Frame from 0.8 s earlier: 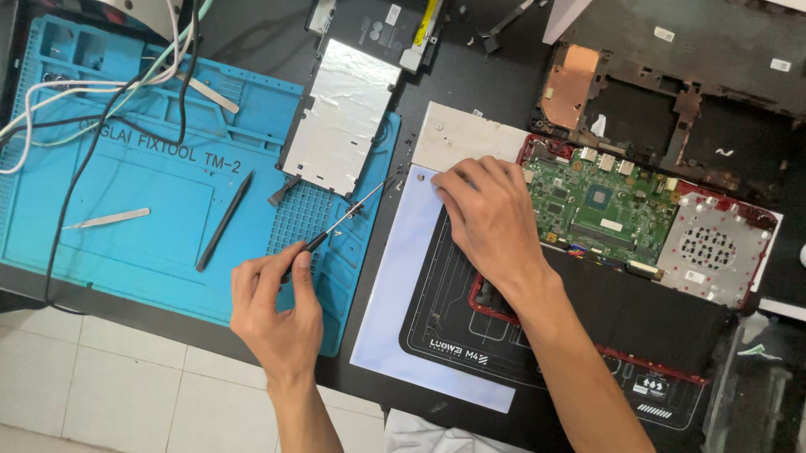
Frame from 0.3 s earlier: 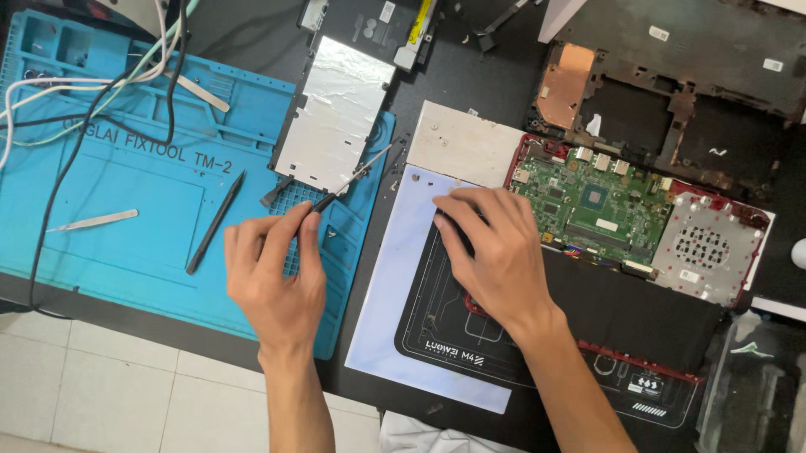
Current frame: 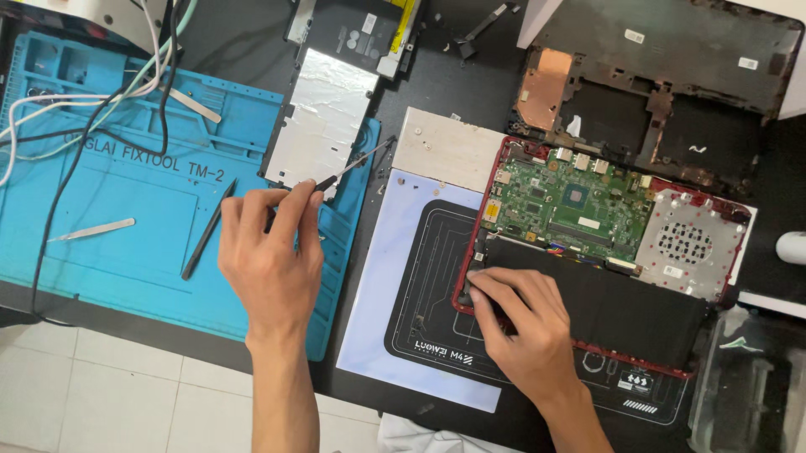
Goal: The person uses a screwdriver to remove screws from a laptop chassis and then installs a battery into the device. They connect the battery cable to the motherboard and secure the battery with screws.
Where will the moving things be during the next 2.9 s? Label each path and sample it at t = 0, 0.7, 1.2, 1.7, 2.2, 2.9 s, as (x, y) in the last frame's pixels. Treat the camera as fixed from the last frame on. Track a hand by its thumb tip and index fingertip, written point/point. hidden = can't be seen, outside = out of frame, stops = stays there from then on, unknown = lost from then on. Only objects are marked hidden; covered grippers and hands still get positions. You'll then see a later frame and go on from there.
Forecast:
black-handled screwdriver: (338, 177) (467, 294) (516, 326) (573, 345) (631, 352) outside
left hand: (314, 196)/(308, 185) (422, 295)/(425, 291) (481, 325)/(482, 323) (538, 346)/(541, 343) (646, 371)/(650, 362) (793, 346)/(797, 332)
right hand: (475, 293)/(476, 277) (552, 309)/(558, 283) (595, 331)/(595, 321) (643, 353)/(637, 351) (649, 350)/(653, 345) (637, 340)/(662, 326)

